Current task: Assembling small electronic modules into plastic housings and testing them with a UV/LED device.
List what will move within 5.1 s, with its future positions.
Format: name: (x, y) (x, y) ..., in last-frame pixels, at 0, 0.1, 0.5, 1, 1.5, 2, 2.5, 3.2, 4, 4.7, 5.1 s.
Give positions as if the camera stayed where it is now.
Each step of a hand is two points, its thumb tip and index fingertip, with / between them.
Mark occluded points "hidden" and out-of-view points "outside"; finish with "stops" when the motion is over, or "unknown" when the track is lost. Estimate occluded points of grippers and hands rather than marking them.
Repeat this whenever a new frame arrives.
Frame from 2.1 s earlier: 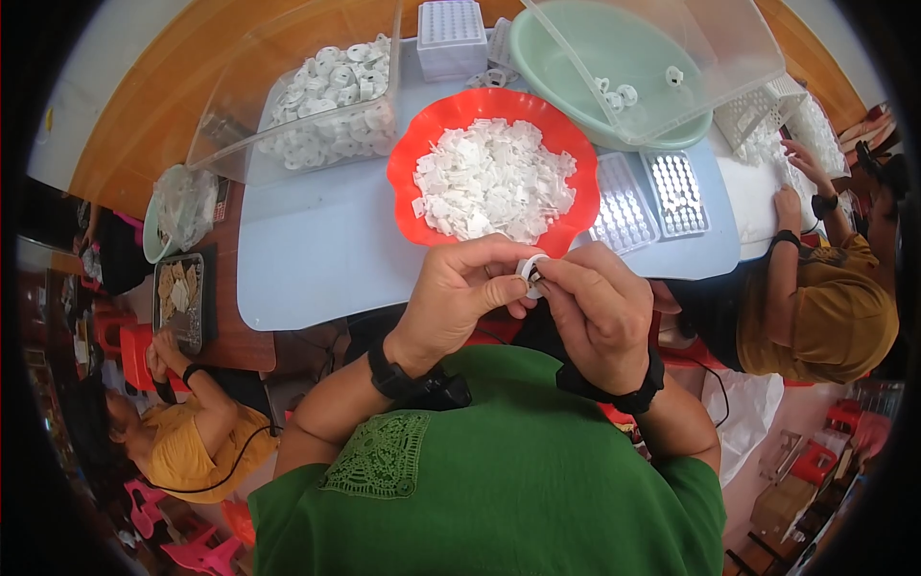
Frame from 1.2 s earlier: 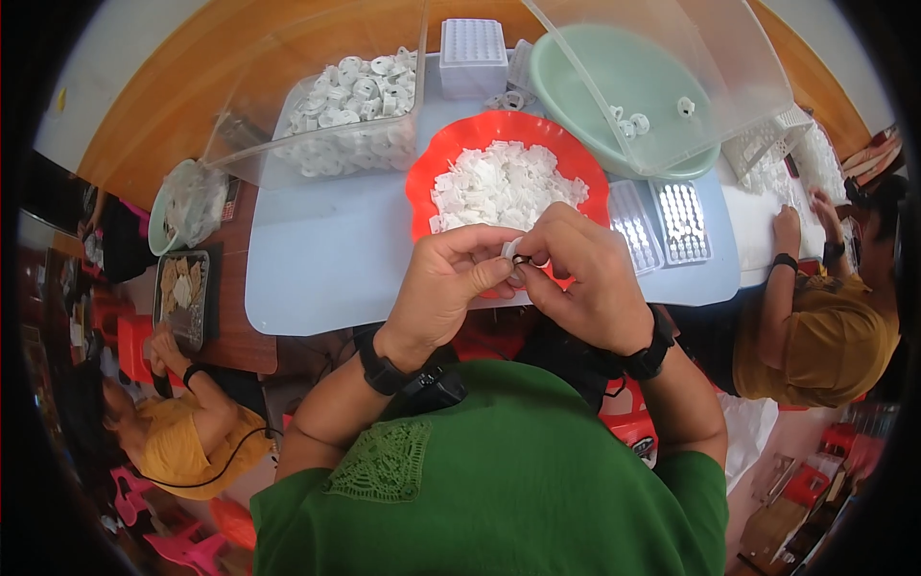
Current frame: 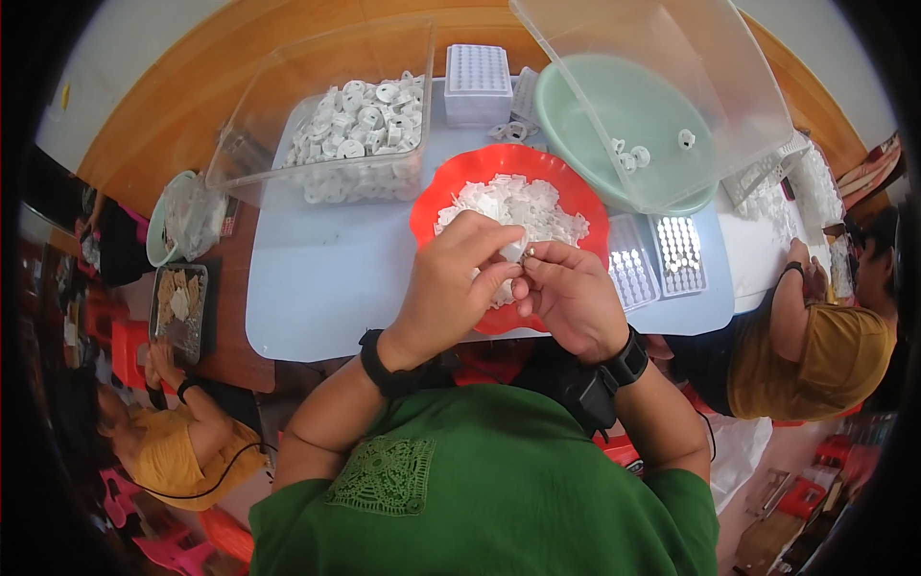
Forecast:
white round plastic housing: (514, 248) (504, 246) (502, 244) (507, 243) (516, 255) (513, 263) (512, 262) (530, 285) (523, 257) (427, 289) (427, 297)
left hand: (506, 267)/(520, 231) (498, 261)/(507, 226) (480, 245)/(502, 226) (483, 243)/(505, 225) (500, 258)/(517, 236) (506, 271)/(518, 245) (502, 270)/(517, 245) (520, 289)/(535, 261) (501, 259)/(521, 241) (398, 295)/(426, 267) (391, 307)/(420, 278)
right hand: (532, 260)/(518, 252) (533, 260)/(516, 250) (544, 255)/(524, 245) (549, 256)/(533, 238) (551, 264)/(539, 246) (533, 266)/(533, 263) (531, 274)/(531, 268) (545, 284)/(557, 277) (600, 210)/(591, 203) (656, 322)/(653, 322) (704, 347)/(700, 350)

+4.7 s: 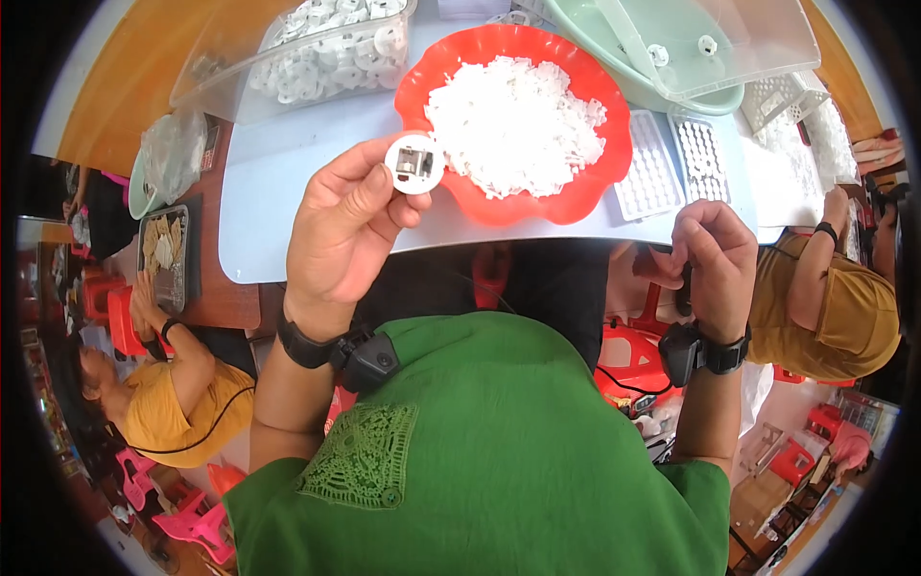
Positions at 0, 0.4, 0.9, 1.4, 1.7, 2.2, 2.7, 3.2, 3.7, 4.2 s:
white round plastic housing: (414, 163) (414, 172) (415, 178) (415, 201) (392, 214) (383, 220) (370, 222) (375, 224) (365, 229) (364, 223)
left hand: (377, 169)/(413, 138) (367, 185)/(406, 151) (393, 176)/(432, 156) (412, 205)/(434, 157) (380, 216)/(408, 177) (368, 213)/(401, 186) (356, 216)/(388, 190) (360, 219)/(393, 189) (350, 223)/(383, 193) (351, 219)/(381, 192)
right hand: (688, 225)/(685, 225) (740, 263)/(736, 265) (742, 337)/(738, 336) (728, 344)/(725, 341) (736, 339)/(730, 340) (712, 315)/(708, 319) (689, 305)/(684, 309) (682, 302)/(678, 306) stops

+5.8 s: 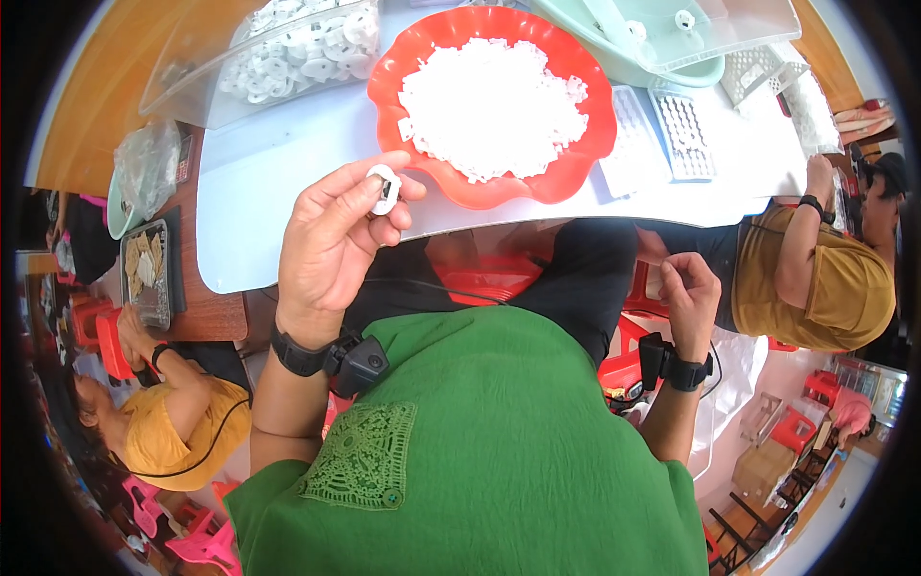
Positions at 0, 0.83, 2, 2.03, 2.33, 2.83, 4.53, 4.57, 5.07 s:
white round plastic housing: hidden (367, 253) (326, 293) (328, 293) (330, 288) (366, 284) (481, 194) (482, 191) (514, 160)
small silver button cell battery: hidden hidden hidden hidden hidden hidden (596, 238) (597, 233) (566, 188)
right hand: (669, 265)/(667, 270) (598, 232)/(594, 222) (570, 188)/(568, 175) (570, 187)/(568, 175) (571, 189)/(568, 177) (577, 181)/(574, 168) (608, 241)/(591, 232) (611, 237)/(593, 229) (575, 197)/(580, 182)

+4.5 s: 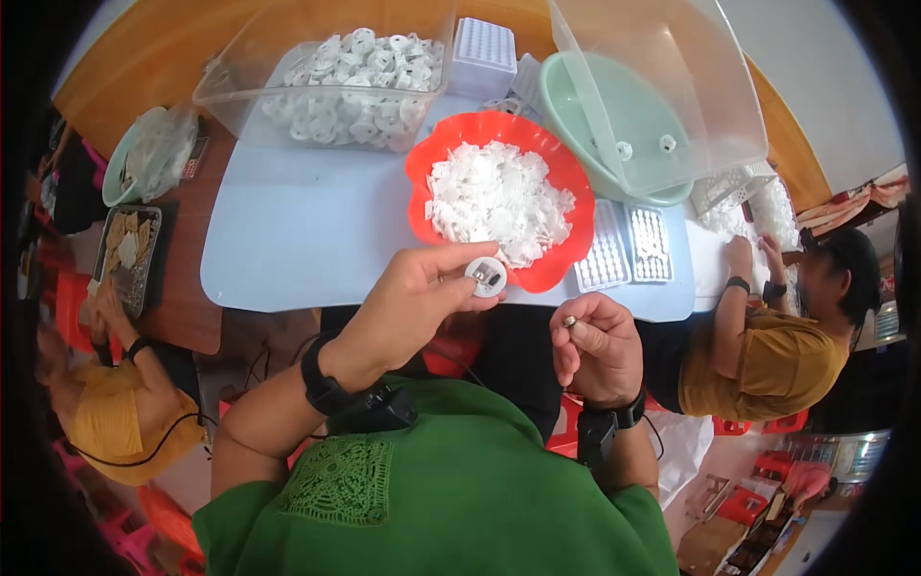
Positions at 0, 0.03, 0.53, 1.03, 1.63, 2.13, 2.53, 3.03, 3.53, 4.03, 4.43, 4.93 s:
white round plastic housing: (486, 276) (488, 274) (516, 255) (517, 243) (514, 234) (516, 242) (516, 246) (516, 248) (519, 254) stops
small silver button cell battery: (568, 321) (570, 317) (552, 281) (543, 246) (520, 239) (519, 245) (519, 249) (522, 245) (525, 253) (521, 264) hidden hidden
left hand: (475, 281)/(497, 252) (479, 277)/(500, 248) (505, 261)/(520, 225) (503, 255)/(516, 219) (505, 254)/(516, 219) (504, 258)/(523, 222) (504, 261)/(524, 226) (506, 263)/(525, 230) (508, 267)/(527, 234) (508, 274)/(524, 240) stops
right hand: (578, 324)/(566, 316) (580, 321)/(567, 314) (558, 289)/(563, 278) (551, 256)/(546, 243) (534, 246)/(535, 235) (532, 248)/(538, 242) (531, 252)/(536, 242) (532, 249)/(540, 241) (534, 258)/(541, 251) (530, 267)/(536, 264) (531, 270)/(533, 260) (534, 269)/(541, 268)

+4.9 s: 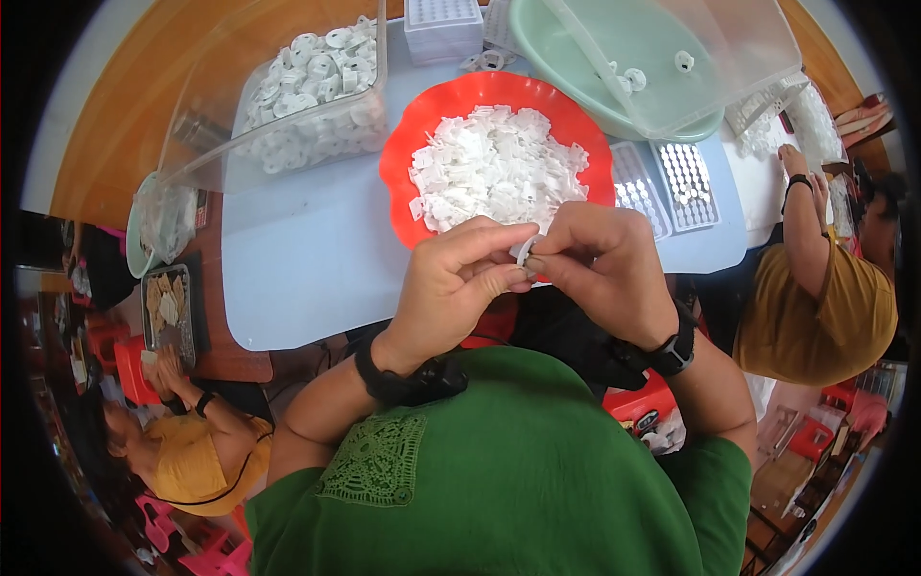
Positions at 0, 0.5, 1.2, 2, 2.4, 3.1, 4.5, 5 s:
white round plastic housing: (525, 252) (527, 247) (521, 239) (536, 250) (532, 257) (545, 252) (514, 259) (525, 276)
left hand: (519, 271)/(535, 230) (519, 267)/(534, 218) (512, 254)/(520, 207) (528, 277)/(519, 214) (524, 280)/(523, 233) (530, 283)/(534, 228) (513, 280)/(505, 223) (526, 301)/(534, 255)
right hand: (543, 260)/(551, 259) (529, 254)/(548, 241) (552, 250)/(551, 227) (556, 258)/(560, 243) (553, 267)/(553, 261) (565, 261)/(567, 256) (538, 267)/(551, 254) (543, 284)/(548, 275)

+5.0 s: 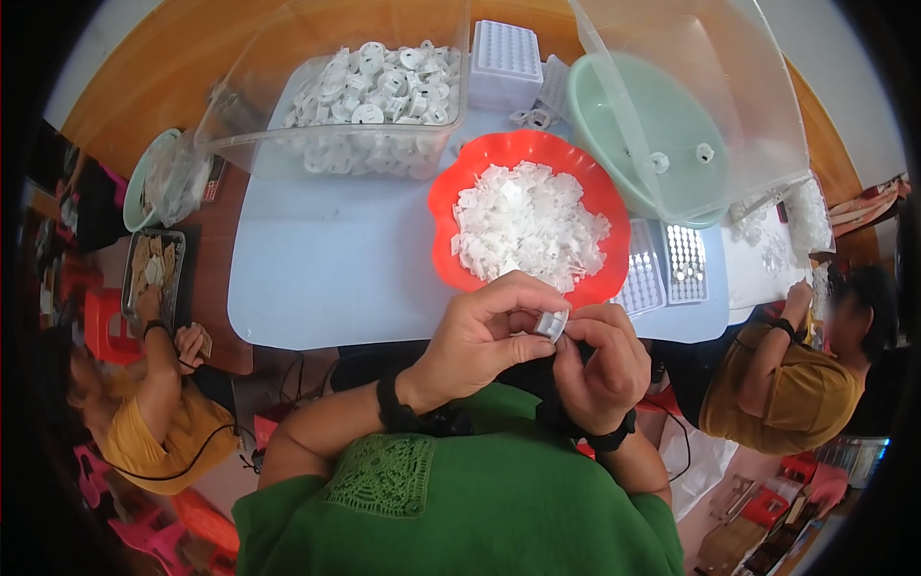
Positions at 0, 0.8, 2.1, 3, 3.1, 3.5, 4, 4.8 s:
left hand: (548, 345)/(565, 308) (547, 339)/(564, 308) (537, 310)/(559, 283) (557, 348)/(570, 300) (555, 354)/(571, 312) (557, 356)/(574, 316) (549, 341)/(569, 301) (560, 338)/(581, 307)
right hand: (563, 333)/(573, 326) (564, 331)/(572, 327) (571, 307)/(585, 295) (568, 339)/(576, 316) (569, 340)/(578, 320) (573, 336)/(582, 319) (569, 322)/(575, 317) (579, 328)/(586, 328)

